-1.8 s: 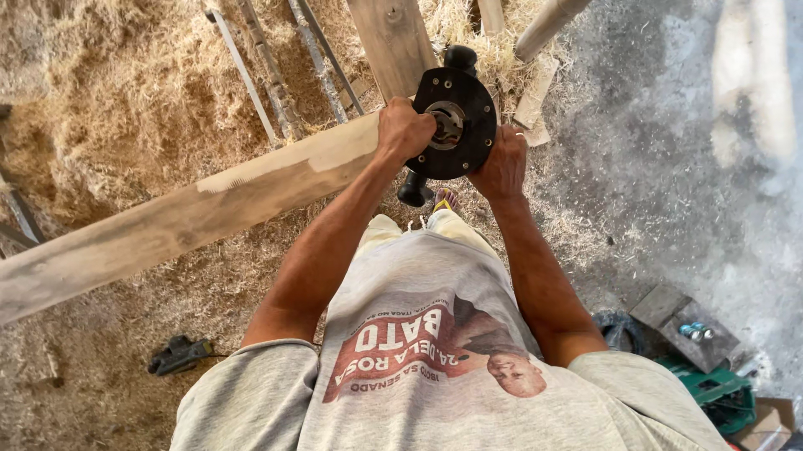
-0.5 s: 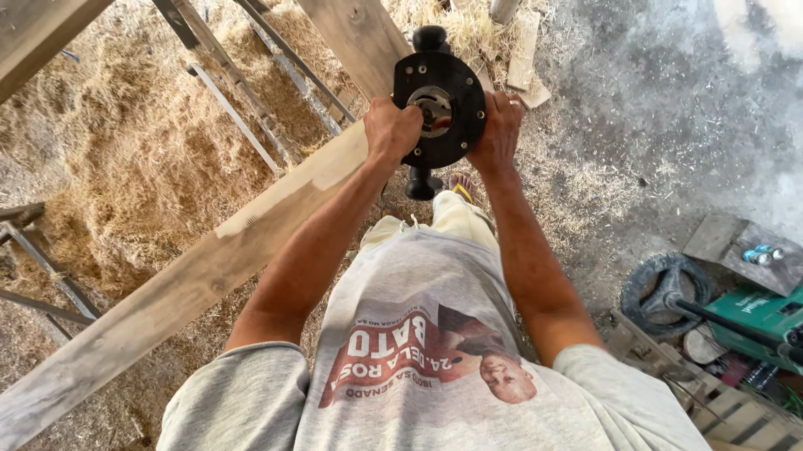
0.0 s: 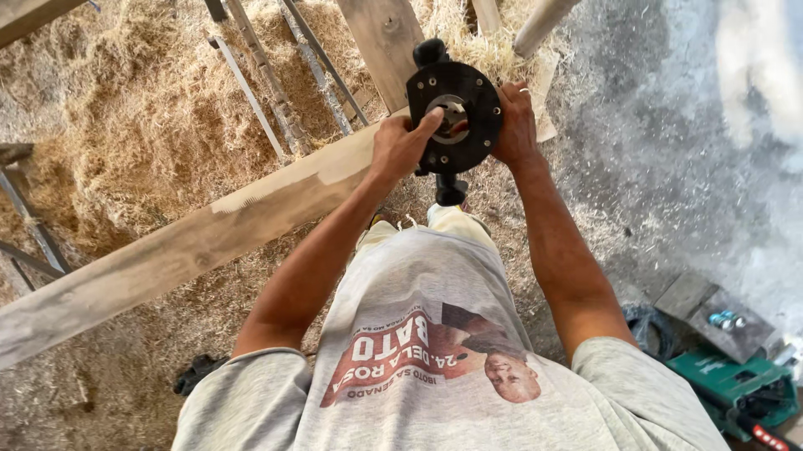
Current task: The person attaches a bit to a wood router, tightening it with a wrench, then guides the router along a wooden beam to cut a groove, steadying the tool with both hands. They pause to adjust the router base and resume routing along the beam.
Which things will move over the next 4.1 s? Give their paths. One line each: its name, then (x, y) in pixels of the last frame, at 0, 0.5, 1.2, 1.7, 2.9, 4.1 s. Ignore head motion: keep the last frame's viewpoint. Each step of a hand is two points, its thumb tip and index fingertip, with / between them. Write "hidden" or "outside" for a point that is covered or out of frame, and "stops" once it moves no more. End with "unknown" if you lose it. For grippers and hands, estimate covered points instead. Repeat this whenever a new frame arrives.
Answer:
plunge router with black base: (452, 120) (439, 131) (449, 137) (458, 143) (437, 139) (432, 126)
left hand: (428, 115)/(425, 135) (401, 154)/(374, 86) (431, 148)/(435, 96) (444, 156)/(449, 106) (422, 151)/(422, 103) (417, 140)/(409, 86)
right hand: (461, 121)/(478, 93) (466, 128)/(469, 102) (469, 138)/(475, 113) (471, 143)/(481, 113) (462, 109)/(467, 89) (471, 122)/(477, 120)

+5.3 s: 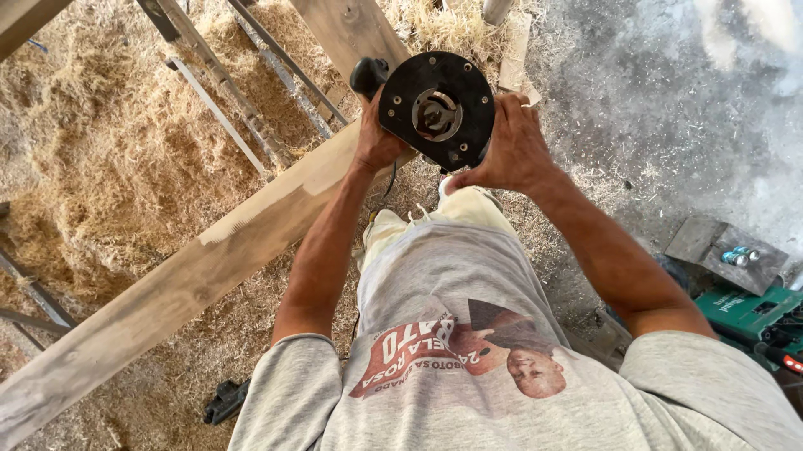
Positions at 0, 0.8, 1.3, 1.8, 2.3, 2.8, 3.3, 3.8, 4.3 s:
plunge router with black base: (435, 113) (450, 108) (459, 118) (466, 124) (478, 123) (477, 108) (475, 103) (485, 100) (481, 100)
left hand: (433, 133)/(416, 91) (443, 121)/(431, 87) (457, 133)/(444, 98) (464, 147)/(446, 107) (470, 139)/(456, 100) (472, 122)/(457, 93) (469, 119)/(453, 89) (480, 119)/(462, 84) (472, 114)/(458, 79)
right hand: (450, 195)/(488, 97) (441, 168)/(497, 110) (488, 138)/(504, 131) (487, 146)/(504, 141) (495, 193)/(523, 132) (488, 147)/(533, 112) (492, 145)/(525, 128) (501, 138)/(533, 118) (538, 101)/(521, 93)

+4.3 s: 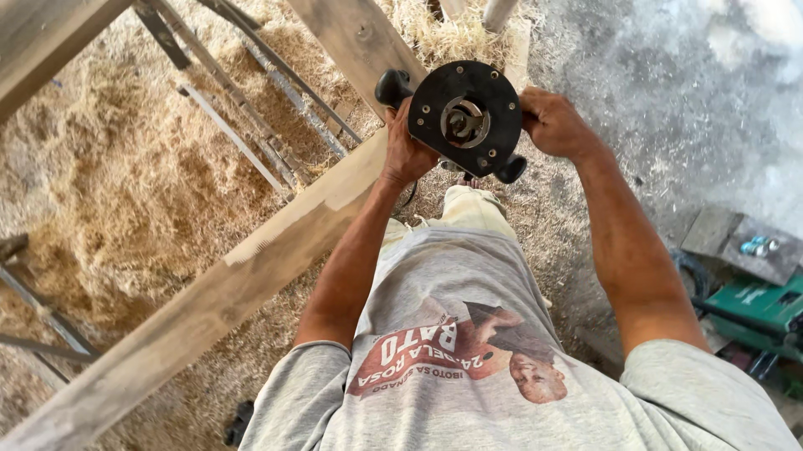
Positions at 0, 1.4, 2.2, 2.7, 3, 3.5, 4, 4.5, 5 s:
plunge router with black base: (464, 120) (384, 142) (353, 132) (366, 132) (379, 133) (386, 136) stops
small metal wrench: hidden hidden (406, 109) (413, 98) (422, 91) (431, 93) hidden hidden hidden
left hand: (457, 133)/(441, 101) (457, 158)/(367, 170) (371, 161)/(338, 152) (374, 163)/(347, 138) (386, 167)/(360, 137) (395, 168)/(367, 139) (389, 171)/(366, 142) stops
right hand: (519, 117)/(502, 110) (433, 125)/(432, 133) (410, 107)/(417, 119) (409, 106)/(404, 112) (415, 101)/(409, 112) (428, 98)/(425, 110) (408, 95)/(403, 101) (407, 100)/(398, 105) (443, 131)/(417, 107)

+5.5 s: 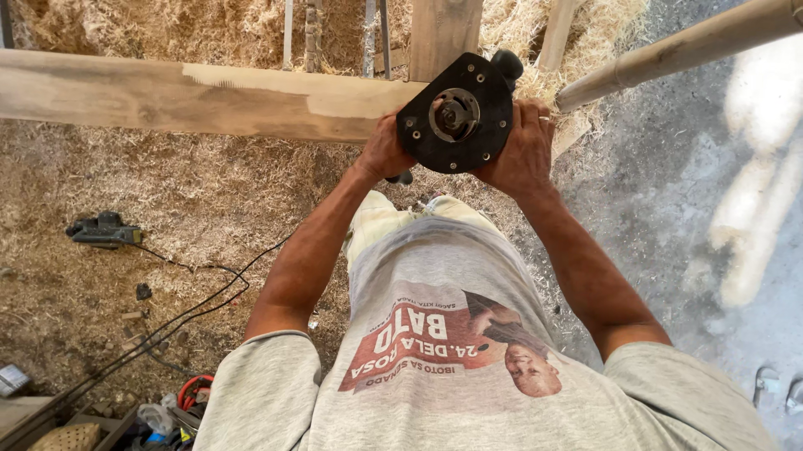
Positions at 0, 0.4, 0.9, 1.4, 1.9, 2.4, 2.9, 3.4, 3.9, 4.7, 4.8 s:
plunge router with black base: (454, 115) (469, 121) (479, 142) (492, 147) (490, 141) (463, 127) (444, 118) (444, 118) hidden hidden hidden
small metal wrench: hidden hidden hidden hidden hidden (603, 89) (289, 216) outside outside outside outside
left hand: (430, 142)/(440, 104) (447, 149)/(457, 107) (457, 166)/(468, 129) (467, 170)/(480, 129) (465, 164)/(473, 134) (432, 168)/(394, 108) (293, 228)/(283, 203) outside outside outside outside
right hand: (456, 152)/(504, 99) (475, 150)/(516, 119) (478, 166)/(515, 153) (485, 169)/(522, 160) (519, 174)/(527, 147) (598, 113)/(595, 106) (327, 226)/(321, 224) outside outside outside outside

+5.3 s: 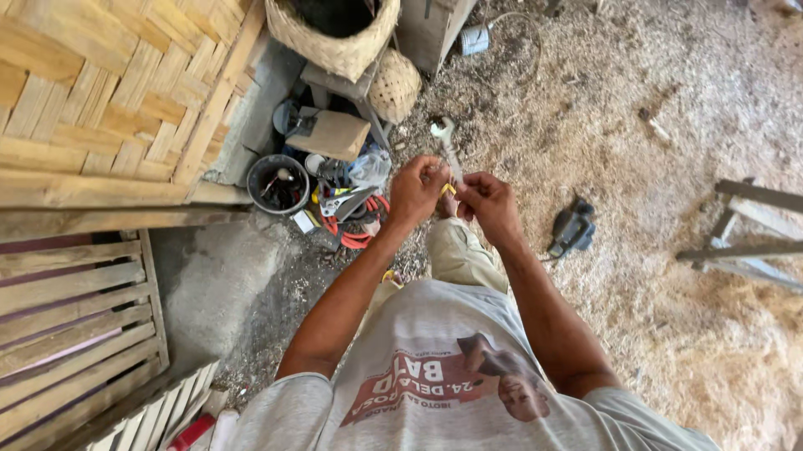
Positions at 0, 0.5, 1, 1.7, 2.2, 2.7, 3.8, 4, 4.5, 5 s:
small metal wrench: (448, 150) outside outside hidden hidden hidden hidden hidden hidden hidden
left hand: (446, 170)/(437, 166) (471, 42)/(467, 43) (468, 2)/(463, 4) (319, 113)/(317, 112) (259, 385)/(255, 379) outside outside outside outside outside
right hand: (461, 187)/(460, 183) outside/(486, 5) outside (323, 96)/(324, 96) (256, 393)/(251, 386) outside outside outside outside outside

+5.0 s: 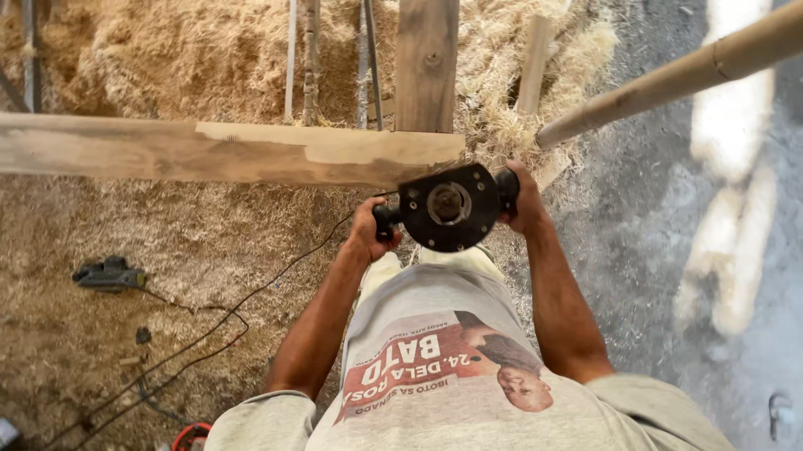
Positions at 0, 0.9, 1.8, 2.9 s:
plunge router with black base: (448, 207) (415, 188) (371, 105) (377, 111)
left hand: (381, 194)/(391, 212) (371, 170)/(391, 115) (370, 69)/(355, 63) (423, 116)/(421, 69)
right hand: (511, 160)/(497, 188) (458, 198)/(453, 190) (419, 143)/(440, 123) (424, 138)/(452, 110)

